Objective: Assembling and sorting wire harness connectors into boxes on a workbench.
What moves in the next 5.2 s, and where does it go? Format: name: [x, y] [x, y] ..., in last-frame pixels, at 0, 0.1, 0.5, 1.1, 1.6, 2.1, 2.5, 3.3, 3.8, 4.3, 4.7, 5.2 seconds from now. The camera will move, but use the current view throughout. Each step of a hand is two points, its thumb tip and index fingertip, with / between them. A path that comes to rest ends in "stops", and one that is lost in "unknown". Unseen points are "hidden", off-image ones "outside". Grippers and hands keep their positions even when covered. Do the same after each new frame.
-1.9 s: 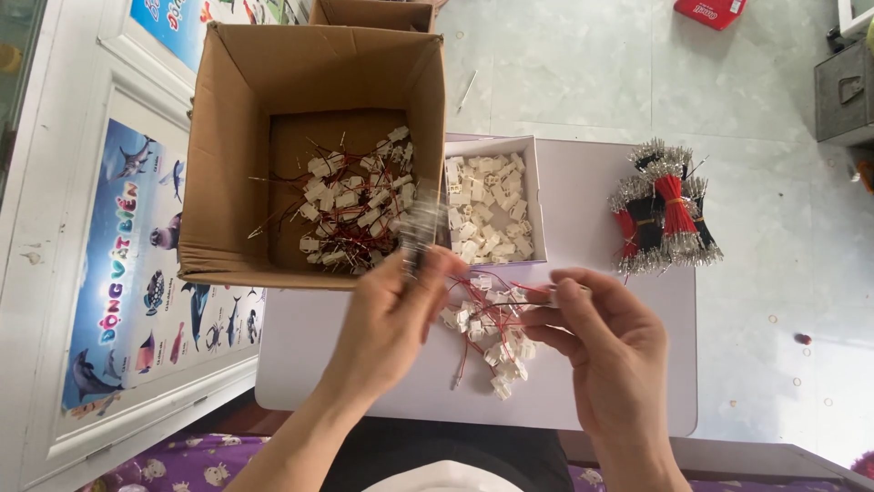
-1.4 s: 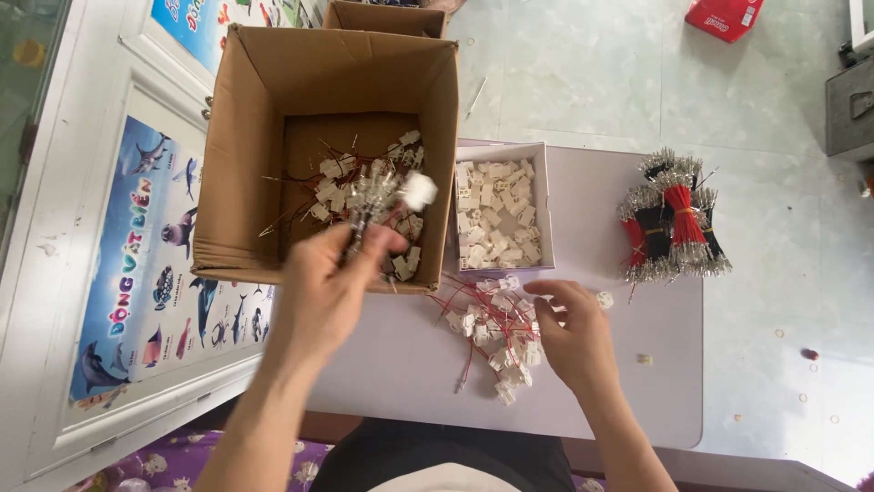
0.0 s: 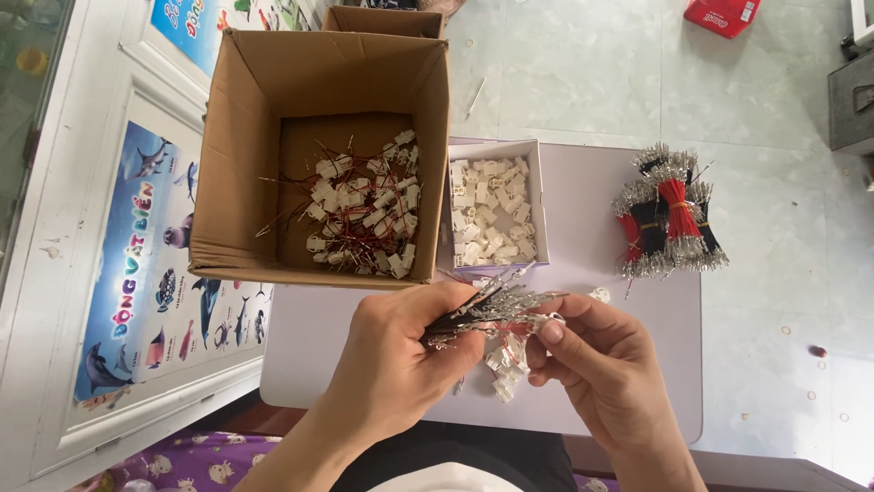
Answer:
bundle of black wires with metal tips: [478, 312] [488, 314] [482, 314] [370, 248] [292, 240] [442, 284] [466, 315] [489, 322] [444, 296] [251, 220] [445, 299] [482, 313]
white connector with red wire: [546, 324] [532, 327] [519, 325] [468, 296] hidden hidden hidden hidden hidden hidden hidden hidden
white connector with red wire: [599, 295] [599, 295] [599, 295] [599, 295] [599, 295] [605, 311] [550, 333] [530, 335] [486, 316] hidden hidden hidden
white connector with red wire: hidden hidden hidden hidden hidden hidden hidden hidden hidden hidden [538, 370] [560, 338]
left hand: [480, 331]/[483, 313] [487, 329]/[487, 310] [483, 329]/[485, 300] [387, 268]/[419, 289] [317, 252]/[341, 257] [474, 321]/[473, 326] [499, 341]/[499, 342] [509, 343]/[505, 346] [473, 313]/[474, 320] [280, 234]/[308, 225] [475, 317]/[477, 316] [504, 343]/[492, 355]
right hand: [553, 329]/[538, 313] [543, 330]/[529, 316] [524, 329]/[511, 326] [477, 298]/[464, 286] [585, 260]/[575, 242] [588, 315]/[601, 298] [566, 338]/[542, 318] [537, 341]/[515, 338] [508, 312]/[488, 294] [500, 284]/[503, 269] [531, 372]/[540, 359] [582, 332]/[550, 332]

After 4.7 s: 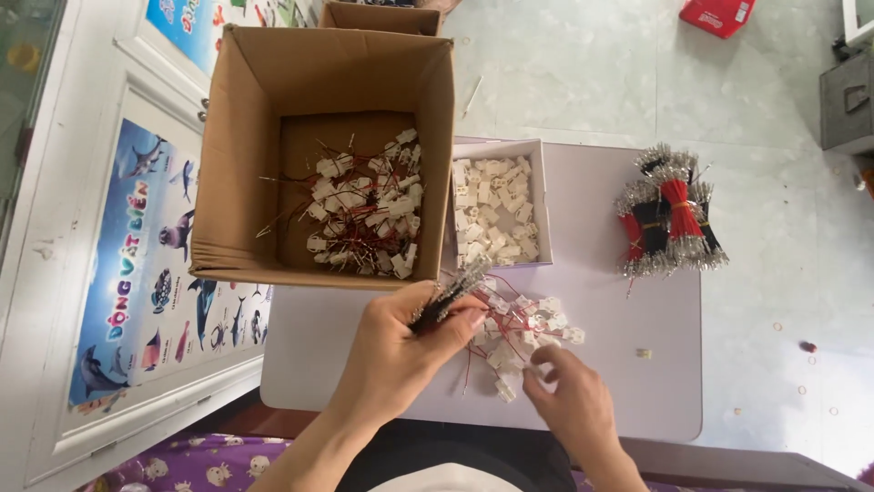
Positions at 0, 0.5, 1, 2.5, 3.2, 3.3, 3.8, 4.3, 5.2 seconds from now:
bundle of black wires with metal tips: [445, 299] [484, 314] [499, 317] [271, 216] [461, 294] [470, 300] [468, 300] [463, 298] [461, 289]
white connector with red wire: [535, 370] [560, 338] [558, 344] hidden hidden hidden hidden hidden hidden
white connector with red wire: hidden hidden hidden hidden [542, 316] [536, 320] [541, 333] [537, 330] [527, 328]
left hand: [476, 318]/[477, 317] [505, 344]/[493, 356] [506, 355]/[493, 357] [295, 240]/[330, 237] [481, 329]/[482, 335] [487, 334]/[486, 336] [498, 325]/[490, 335] [495, 327]/[485, 342] [489, 318]/[483, 334]
right hand: [528, 372]/[537, 359] [581, 333]/[549, 332] [570, 339]/[536, 333] [499, 247]/[497, 235] [540, 327]/[527, 303] [547, 325]/[532, 309] [559, 329]/[540, 309] [540, 331]/[529, 316] [525, 330]/[519, 317]

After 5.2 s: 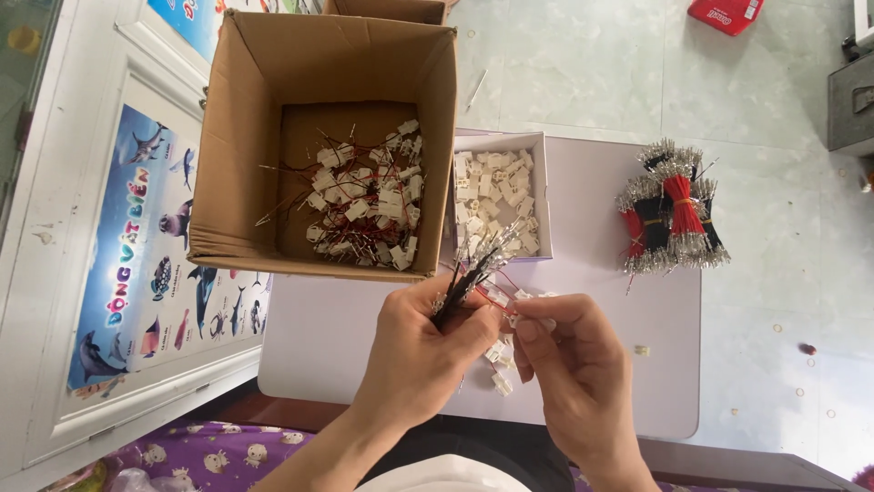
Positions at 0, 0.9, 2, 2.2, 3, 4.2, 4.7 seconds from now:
bundle of black wires with metal tips: [464, 283] [454, 276] [454, 283] [453, 284] [452, 287] [381, 269] [455, 298]
left hand: [492, 312]/[486, 328] [492, 309]/[491, 320] [485, 316]/[470, 333] [489, 315]/[478, 331] [487, 313]/[483, 325] [421, 289]/[423, 304] [484, 333]/[483, 336]
right hand: [528, 325]/[522, 312] [522, 325]/[516, 310] [527, 326]/[513, 315] [521, 327]/[512, 313] [510, 327]/[506, 315] [559, 335]/[556, 314] [568, 324]/[574, 303]

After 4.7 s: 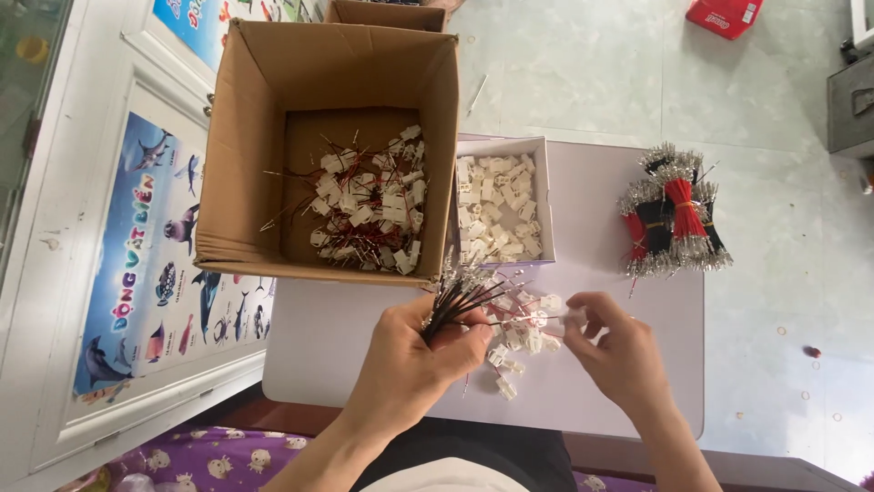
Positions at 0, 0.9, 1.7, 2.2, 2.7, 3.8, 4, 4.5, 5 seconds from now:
bundle of black wires with metal tips: [456, 301] [490, 322] [504, 336] [231, 215] [404, 262] [493, 292] [495, 297] [487, 303] [502, 333]
white connector with red wire: [575, 320] [539, 330] [544, 328] [435, 216] hidden hidden hidden hidden hidden
white connector with red wire: hidden hidden hidden hidden [558, 314] [543, 317] [527, 321] [510, 320] [498, 312]
left hand: [486, 334]/[484, 338] [501, 342]/[487, 366] [505, 354]/[497, 340] [264, 203]/[309, 227] [446, 287]/[446, 303] [499, 324]/[491, 337] [501, 325]/[491, 342] [484, 332]/[477, 345] [476, 351]/[471, 339]
right hand: [569, 325]/[575, 304] [556, 330]/[541, 307] [542, 332]/[525, 314] [463, 218]/[462, 189] [548, 316]/[551, 297] [555, 314]/[523, 304] [533, 317]/[510, 309] [521, 317]/[499, 317] [506, 337]/[485, 323]

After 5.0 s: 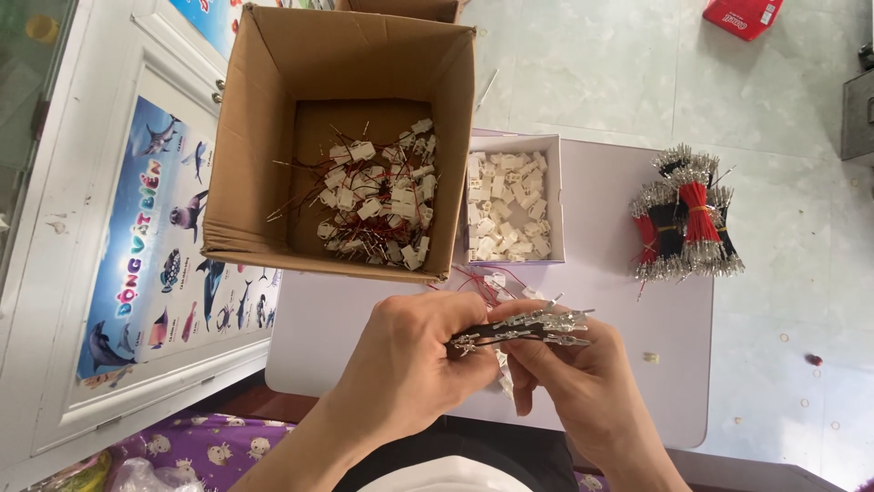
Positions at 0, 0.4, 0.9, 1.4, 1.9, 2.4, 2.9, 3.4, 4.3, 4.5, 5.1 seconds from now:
bundle of black wires with metal tips: [511, 331] [508, 327] [328, 225] [429, 366] [420, 353] [439, 361] [450, 327] [493, 341] [467, 328] [479, 347] [501, 386]
white connector with red wire: [506, 309] [496, 301] [485, 292] hidden hidden hidden hidden hidden hidden hidden hidden
white connector with red wire: hidden hidden hidden hidden [556, 338] [556, 338] [556, 337] [552, 338] [566, 369] [557, 365] hidden
left hand: [483, 348]/[478, 335] [471, 346]/[474, 328] [378, 265]/[411, 291] [448, 350]/[466, 371] [431, 311]/[451, 343] [469, 352]/[479, 351] [488, 347]/[485, 350] [516, 355]/[508, 355] [500, 357]/[494, 354] [505, 360]/[496, 350] [502, 379]/[508, 359]
right hand: [513, 334]/[492, 320] [506, 335]/[489, 328] [489, 287]/[469, 283] [413, 271]/[379, 304] [454, 370]/[451, 312] [454, 416]/[421, 347] [542, 336]/[551, 324] [561, 345]/[533, 321] [542, 363]/[530, 351] [572, 344]/[532, 344] [547, 333]/[540, 342]

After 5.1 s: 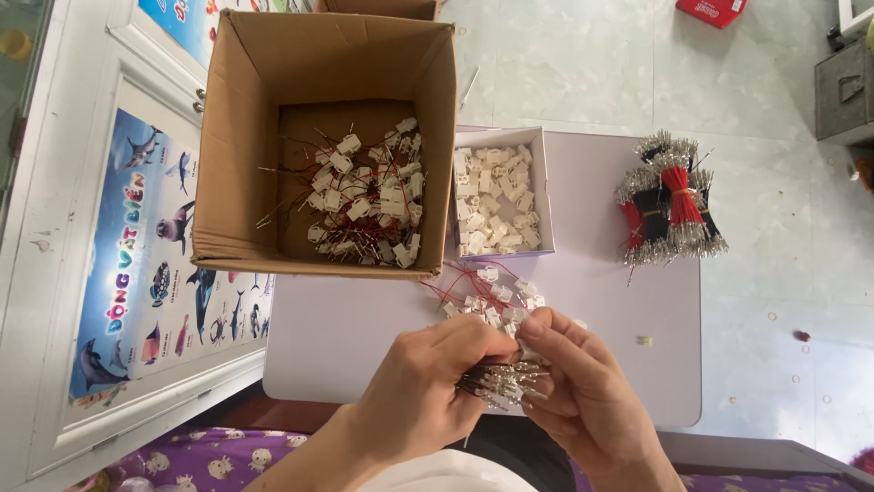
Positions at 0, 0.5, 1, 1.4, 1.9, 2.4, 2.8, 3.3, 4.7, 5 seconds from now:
bundle of black wires with metal tips: [497, 381] [463, 350] [222, 267] [446, 388] [441, 351] [454, 329] [479, 355] [491, 367] [467, 347] [231, 233]
white connector with red wire: [579, 325] [579, 325] [579, 325] [579, 325] [599, 318] [569, 338] [561, 358] [550, 355] [518, 343] [444, 188]
left hand: [498, 374]/[502, 354] [491, 361]/[487, 352] [248, 237]/[282, 239] [428, 382]/[445, 374] [448, 366]/[441, 342] [498, 362]/[496, 362] [497, 379]/[490, 336] [500, 386]/[491, 336] [488, 358]/[480, 335] [251, 223]/[283, 211]
right hand: [540, 326]/[534, 335] [522, 329]/[517, 343] [495, 209]/[493, 221] [569, 276]/[568, 263] [584, 326]/[599, 311] [570, 345]/[558, 320] [563, 376]/[552, 348] [551, 369]/[567, 318] [513, 357]/[527, 319] [444, 226]/[470, 170]

